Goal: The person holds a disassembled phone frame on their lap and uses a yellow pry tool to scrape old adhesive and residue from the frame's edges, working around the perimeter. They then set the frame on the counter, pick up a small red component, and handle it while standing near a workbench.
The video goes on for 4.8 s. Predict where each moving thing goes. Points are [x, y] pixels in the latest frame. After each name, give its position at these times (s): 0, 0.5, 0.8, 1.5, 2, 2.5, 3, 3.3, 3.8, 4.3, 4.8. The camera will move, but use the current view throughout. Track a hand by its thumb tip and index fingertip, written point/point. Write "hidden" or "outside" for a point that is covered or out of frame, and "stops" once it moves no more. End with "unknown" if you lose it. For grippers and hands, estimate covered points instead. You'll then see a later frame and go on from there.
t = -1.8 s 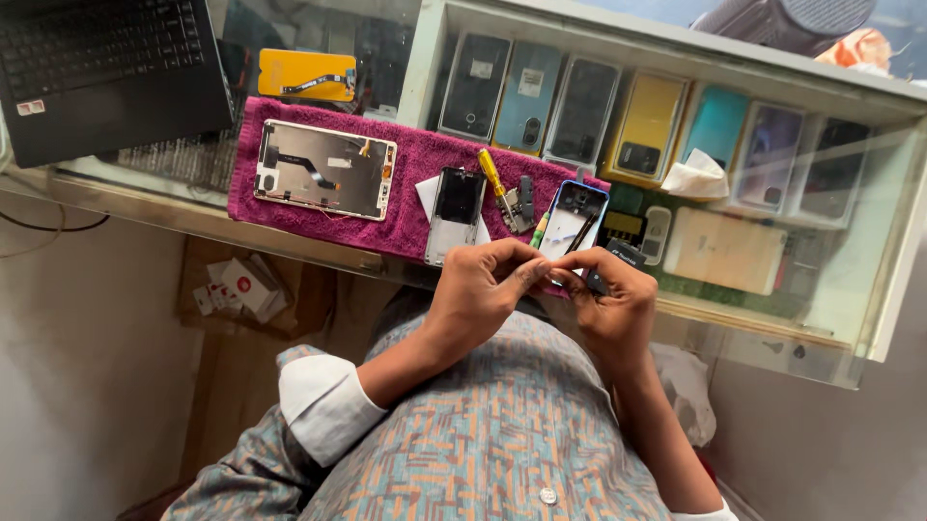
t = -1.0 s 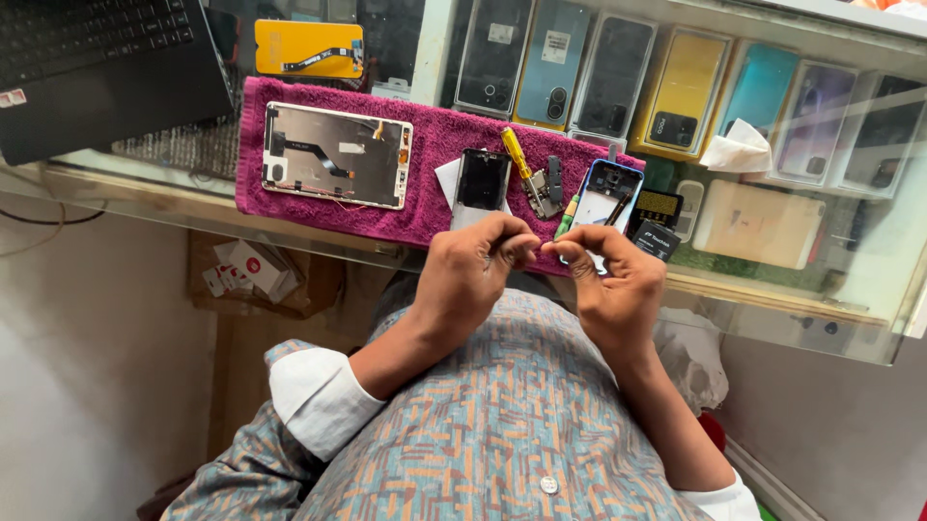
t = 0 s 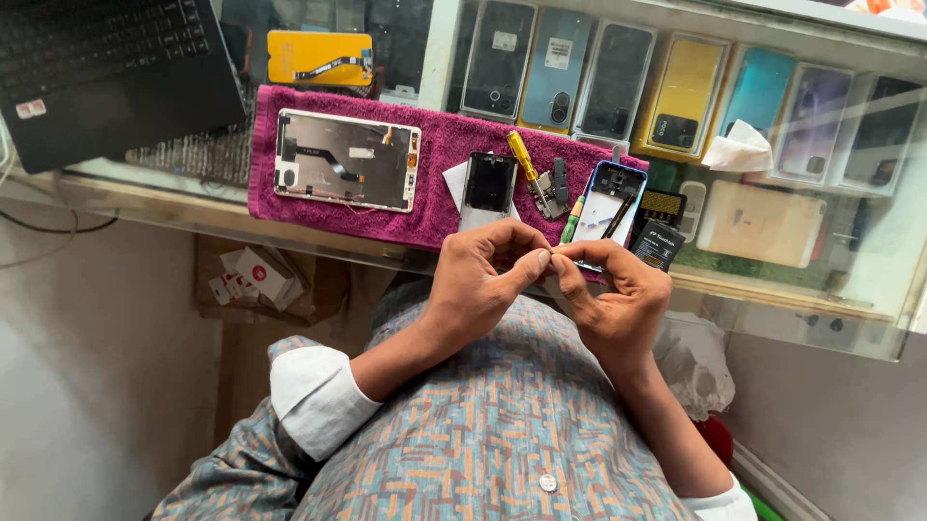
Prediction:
tiny phone component: [552, 252] [574, 286] [593, 301] [579, 343] [430, 443] [395, 501] [509, 466] hidden hidden hidden outside
left hand: [543, 253]/[548, 251] [564, 286]/[573, 287] [581, 296]/[593, 299] [575, 349]/[575, 345] [415, 448]/[425, 445] [375, 510]/[385, 506] [493, 471]/[498, 471] [524, 440]/[511, 463] outside outside outside
right hand: [559, 258]/[564, 251] [587, 292]/[586, 282] [609, 305]/[609, 298] [590, 346]/[588, 337] [448, 440]/[446, 429] [426, 496]/[428, 492] [522, 464]/[518, 456] [581, 479]/[580, 467] outside outside outside

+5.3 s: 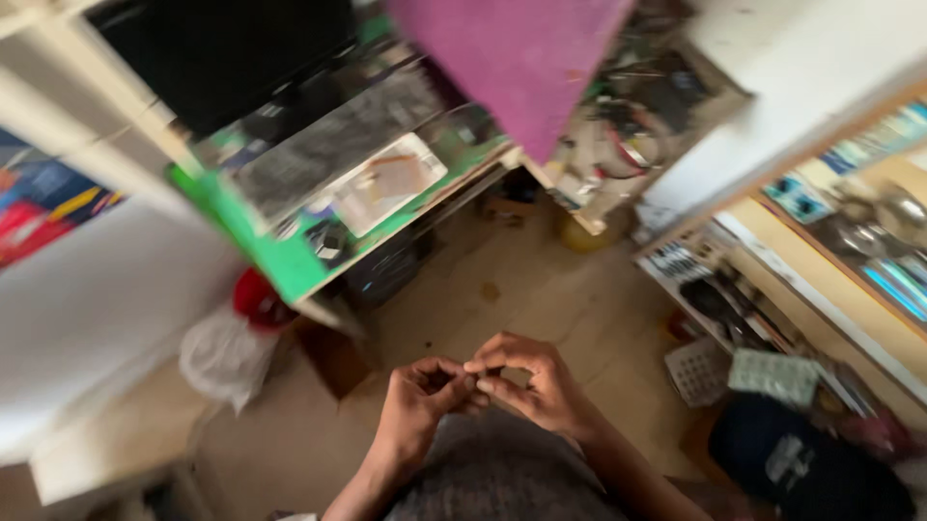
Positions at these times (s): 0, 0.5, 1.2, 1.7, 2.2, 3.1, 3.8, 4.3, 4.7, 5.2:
tiny phone component: [475, 376] [524, 328] [675, 176] [659, 175] [676, 174] [694, 191] [588, 370] [547, 466] [548, 420] [547, 369]
small red brush: [626, 151] [626, 151] [626, 151] [626, 151] [640, 149] [699, 198] [592, 312] [519, 386] [507, 358] [503, 310]
left hand: [468, 378]/[473, 378] [521, 321]/[527, 328] [670, 177]/[669, 181] [656, 174]/[655, 179] [674, 174]/[673, 181] [689, 191]/[688, 195] [589, 381]/[589, 372] [551, 479]/[544, 469] [553, 431]/[554, 427] [546, 382]/[550, 376]
right hand: [480, 380]/[470, 367] [532, 322]/[531, 315] [677, 159]/[672, 160] [630, 99]/[635, 99] [633, 86]/[639, 88] [720, 164]/[711, 158] [585, 350]/[578, 355] [555, 437]/[532, 430] [552, 401]/[549, 389] [551, 341]/[551, 332]

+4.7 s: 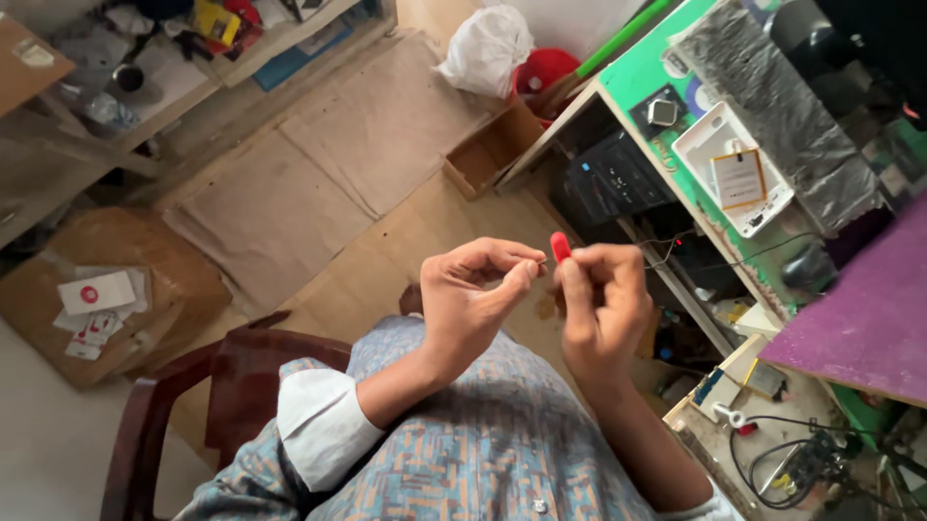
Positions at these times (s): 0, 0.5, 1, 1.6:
tiny phone component: [542, 262] [590, 270] stops
small red brush: [562, 253] [680, 263] [642, 290] [657, 262]
left hand: [529, 267]/[533, 269] [576, 268]/[580, 274] [583, 268]/[587, 274] [580, 265]/[585, 265]
right hand: [563, 267]/[575, 266] [637, 268]/[646, 270] [621, 278]/[633, 279] [618, 266]/[627, 270]

